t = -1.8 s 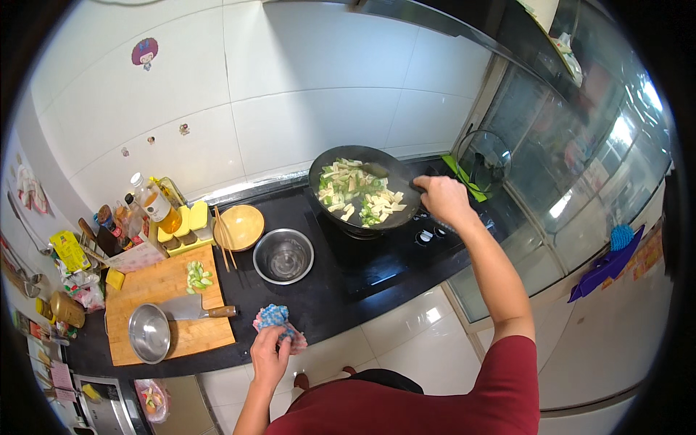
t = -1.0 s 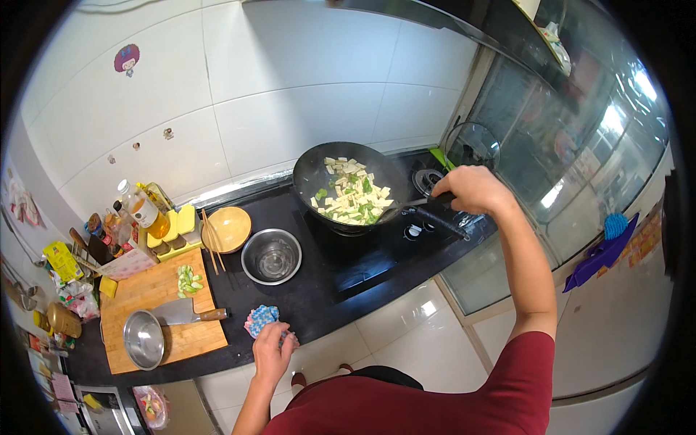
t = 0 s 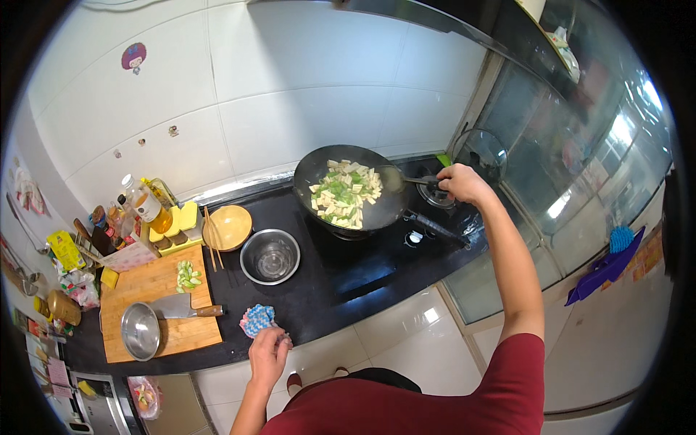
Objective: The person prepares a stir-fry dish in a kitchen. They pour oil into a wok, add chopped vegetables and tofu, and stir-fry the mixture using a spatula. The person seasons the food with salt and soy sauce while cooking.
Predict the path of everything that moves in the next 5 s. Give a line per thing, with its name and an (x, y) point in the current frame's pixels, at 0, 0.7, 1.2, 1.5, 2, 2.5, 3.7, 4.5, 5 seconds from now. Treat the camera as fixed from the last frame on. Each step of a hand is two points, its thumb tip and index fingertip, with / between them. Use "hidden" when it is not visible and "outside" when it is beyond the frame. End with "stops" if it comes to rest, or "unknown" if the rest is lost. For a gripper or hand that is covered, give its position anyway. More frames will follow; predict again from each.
metal spatula with black handle: (418, 181) (367, 189) (382, 216) (391, 190) (383, 176) (373, 200) (388, 194) (361, 182) (405, 216)
right hand: (441, 185)/(437, 178) (387, 199)/(374, 190) (416, 222)/(403, 215) (417, 206)/(410, 193) (396, 180)/(394, 178) (410, 217)/(396, 203) (415, 209)/(404, 197) (374, 193)/(367, 181) (443, 228)/(429, 215)

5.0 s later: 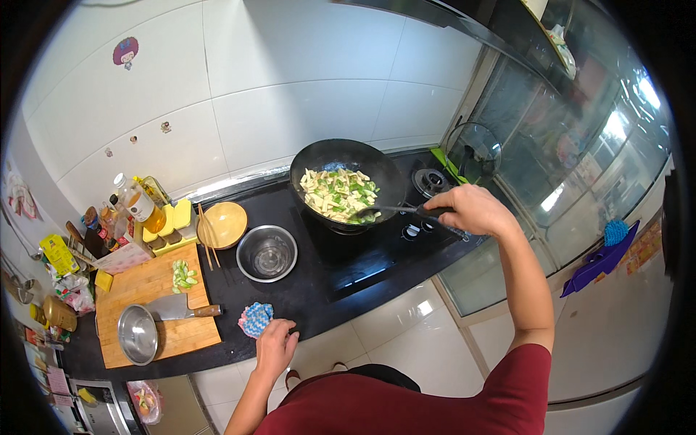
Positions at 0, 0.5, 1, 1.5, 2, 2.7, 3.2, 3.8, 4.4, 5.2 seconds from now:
metal spatula with black handle: (400, 209) (390, 173) (370, 190) (397, 194) (399, 167) (387, 193) (375, 215) (381, 222) stops
blue and pink dishcloth: (258, 321) (259, 321) (259, 321) (262, 321) (262, 325) (258, 322) (262, 323) (256, 322) (266, 258) (240, 334)
deep steel bowl: (266, 253) (266, 253) (266, 253) (266, 253) (266, 253) (266, 253) (266, 253) (273, 254) (311, 300) (276, 289)
left hand: (296, 336)/(292, 327) (287, 341)/(284, 334) (295, 333)/(290, 326) (308, 332)/(303, 320) (299, 346)/(291, 336) (291, 343)/(285, 334) (281, 346)/(272, 330) (275, 339)/(268, 319) (283, 272)/(270, 248) (257, 354)/(250, 340)
right hand: (441, 220)/(427, 208) (421, 189)/(407, 179) (404, 201)/(390, 194) (424, 203)/(414, 195) (415, 168)/(411, 170) (439, 200)/(423, 187) (396, 243)/(392, 222) (291, 267)/(294, 268) (336, 320)/(337, 315) (306, 305)/(305, 297)

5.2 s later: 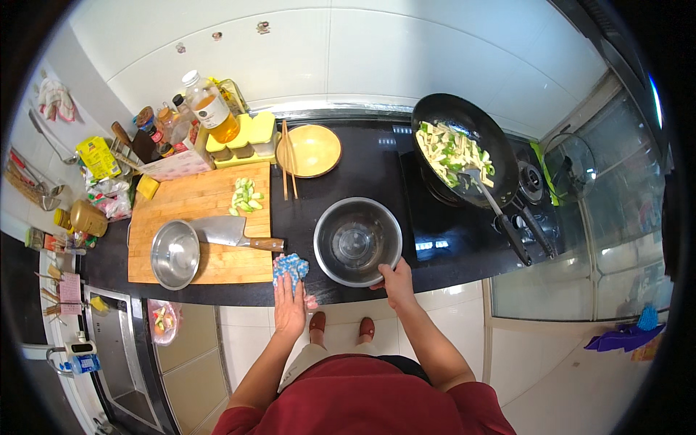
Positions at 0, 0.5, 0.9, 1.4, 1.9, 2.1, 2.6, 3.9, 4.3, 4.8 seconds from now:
blue and pink dishcloth: (291, 274) (307, 253) (317, 253) (319, 247) (324, 256) (320, 264) (291, 289) (144, 308) (260, 299) (318, 264)
deep steel bowl: (358, 241) (358, 243) (363, 228) stops
shiny shallow steel bowl: (175, 254) (175, 254) (175, 254) (175, 254) (175, 254) (176, 254) (168, 221) stops
left hand: (304, 300)/(301, 283) (323, 280)/(318, 260) (318, 292)/(317, 269) (269, 302)/(262, 290) (192, 289)/(194, 293) (183, 275)/(186, 278) (173, 243)/(176, 241) (131, 312)/(130, 308) (184, 291)/(185, 285) (284, 311)/(287, 300)
right hand: (380, 265)/(379, 255) (381, 264)/(381, 255) (381, 247)/(381, 245) (315, 272)/(318, 252) (316, 276)/(313, 260) (313, 283)/(311, 267) (279, 302)/(283, 287) (150, 312)/(147, 304) (261, 307)/(261, 295) (311, 273)/(321, 255)

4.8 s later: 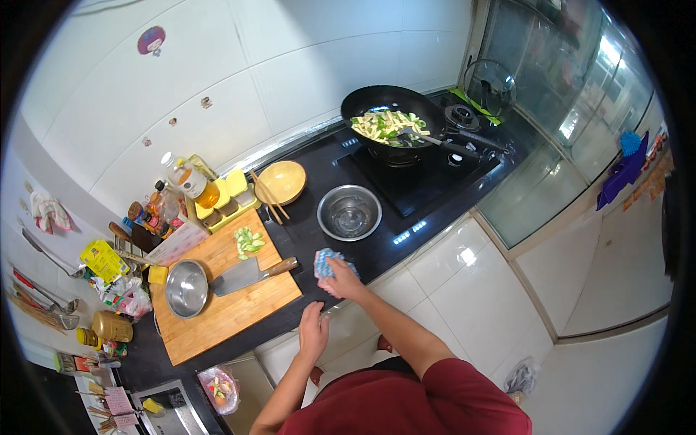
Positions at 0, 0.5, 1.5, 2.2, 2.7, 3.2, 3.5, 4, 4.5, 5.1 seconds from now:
metal spatula with black handle: (438, 141) (438, 141) (415, 123) (422, 116) (453, 124) (417, 94) (411, 120) (420, 101) (433, 111) (443, 108)
blue and pink dishcloth: (332, 268) (333, 270) (318, 257) stops
left hand: (323, 317)/(320, 305) (333, 283)/(333, 270) (317, 260)/(317, 256) stops
right hand: (330, 278)/(330, 260) (442, 184)/(446, 158) (431, 129)/(429, 131) (441, 115)/(433, 115) (484, 124)/(468, 118) (442, 100)/(428, 95) (442, 121)/(430, 118) (435, 102)/(431, 101) (471, 113)/(453, 103) (475, 107)/(460, 102)

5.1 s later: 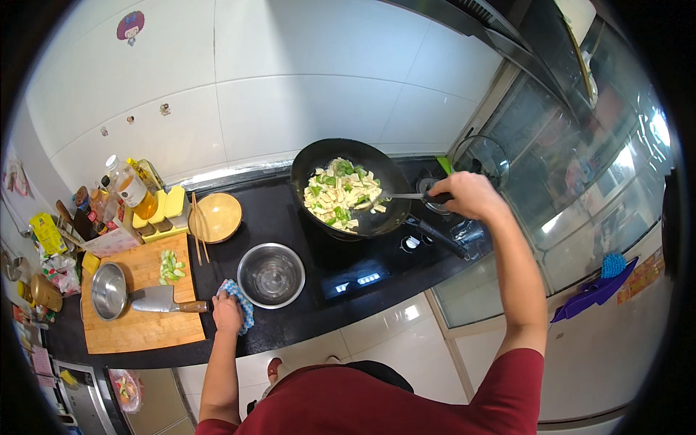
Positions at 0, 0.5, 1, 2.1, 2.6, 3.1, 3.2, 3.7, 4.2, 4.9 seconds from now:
metal spatula with black handle: (411, 196) (412, 191) (385, 169) (392, 198) (369, 171) (407, 212) (411, 214) (416, 223) stops
blue and pink dishcloth: (236, 302) (235, 303) (236, 304) (237, 302) (237, 302) (236, 304) (236, 303) (231, 302) (236, 314) (355, 289)
left hand: (236, 304)/(235, 301) (236, 305)/(235, 301) (237, 305)/(235, 301) (237, 304)/(235, 300) (238, 304)/(235, 300) (234, 306)/(234, 300) (235, 306)/(234, 300) (234, 310)/(228, 294) (238, 323)/(239, 309) (352, 307)/(362, 294)
right hand: (450, 207)/(434, 195) (440, 200)/(434, 189) (402, 177)/(398, 172) (420, 215)/(414, 203) (395, 189)/(389, 178) (445, 233)/(433, 217) (440, 236)/(430, 220) (410, 246)/(414, 236) (405, 243)/(405, 235) (412, 257)/(414, 246)

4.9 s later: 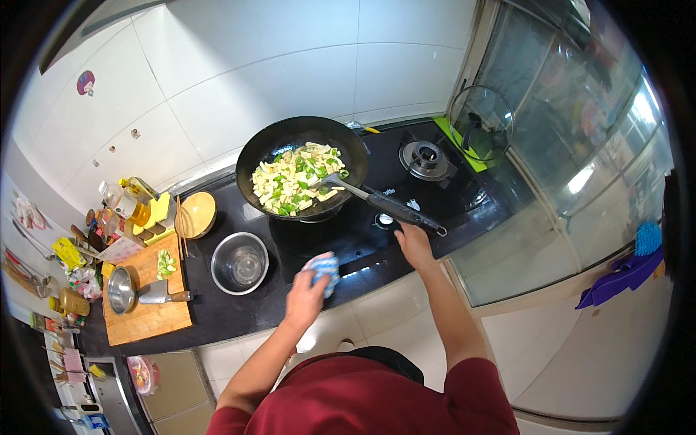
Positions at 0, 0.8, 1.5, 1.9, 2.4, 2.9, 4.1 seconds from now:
blue and pink dishcloth: (321, 273) (282, 238) (389, 264) (441, 205) (407, 227) (406, 210) (358, 169)
left hand: (319, 293)/(328, 278) (290, 246)/(287, 235) (381, 277)/(382, 267) (401, 267)/(400, 261) (389, 277)/(387, 273) (375, 293)/(374, 290) (397, 285)/(395, 284)
right hand: (396, 234)/(398, 221) (391, 293)/(391, 280) (390, 271)/(391, 255) (439, 217)/(439, 201) (406, 245)/(402, 233) (410, 222)/(404, 210) (369, 181)/(362, 177)

